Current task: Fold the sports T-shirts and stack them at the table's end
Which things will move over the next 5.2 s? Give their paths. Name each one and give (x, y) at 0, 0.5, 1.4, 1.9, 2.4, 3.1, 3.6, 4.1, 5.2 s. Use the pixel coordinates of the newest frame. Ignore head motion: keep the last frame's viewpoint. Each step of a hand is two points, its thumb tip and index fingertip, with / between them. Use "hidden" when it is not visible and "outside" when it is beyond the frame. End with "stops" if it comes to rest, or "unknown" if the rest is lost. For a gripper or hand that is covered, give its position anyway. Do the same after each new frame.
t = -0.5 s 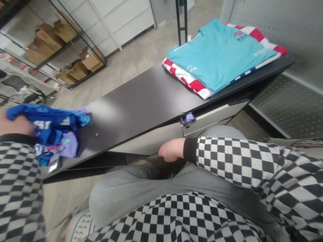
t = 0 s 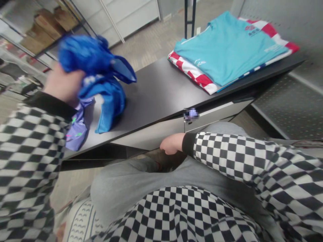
royal blue sports T-shirt: hidden (140, 105) (137, 107) (137, 107) (137, 107) (138, 121) (132, 160) (120, 168) (130, 162)
lavender sports T-shirt: (78, 128) (78, 128) outside outside outside (35, 133) stops
right hand: (169, 156)/(164, 154) (161, 154)/(157, 157) (157, 161)/(151, 164) (160, 158)/(155, 164) (159, 159)/(158, 162) (148, 152)/(147, 147) (141, 145)/(141, 140) (151, 158)/(145, 139) (151, 157)/(154, 144)

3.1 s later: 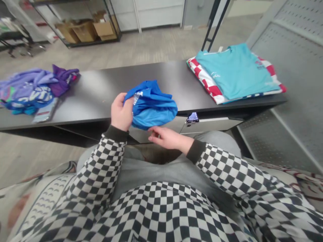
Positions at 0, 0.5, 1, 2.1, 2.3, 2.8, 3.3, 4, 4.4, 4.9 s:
royal blue sports T-shirt: (150, 106) (139, 139) (128, 143) (135, 142) (129, 140) (128, 135) (142, 150) (146, 176) (136, 161) (139, 156)
right hand: (148, 139)/(146, 135) (148, 129)/(145, 126) (148, 146)/(146, 127) (151, 144)/(156, 133) (158, 131)/(163, 126) (166, 105)/(173, 108) (154, 134)/(153, 135) (143, 162)/(134, 143) (156, 154)/(158, 154) (165, 151)/(164, 139)

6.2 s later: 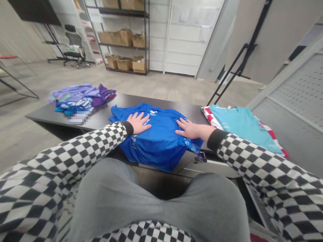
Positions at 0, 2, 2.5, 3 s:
royal blue sports T-shirt: (155, 136) (151, 129) stops
left hand: (151, 125)/(149, 116) (120, 95)/(110, 99) (126, 104)/(121, 102) (134, 106)/(125, 105)
right hand: (174, 129)/(175, 119) (181, 114)/(182, 109) (184, 117)/(184, 114) (183, 113)/(184, 110)

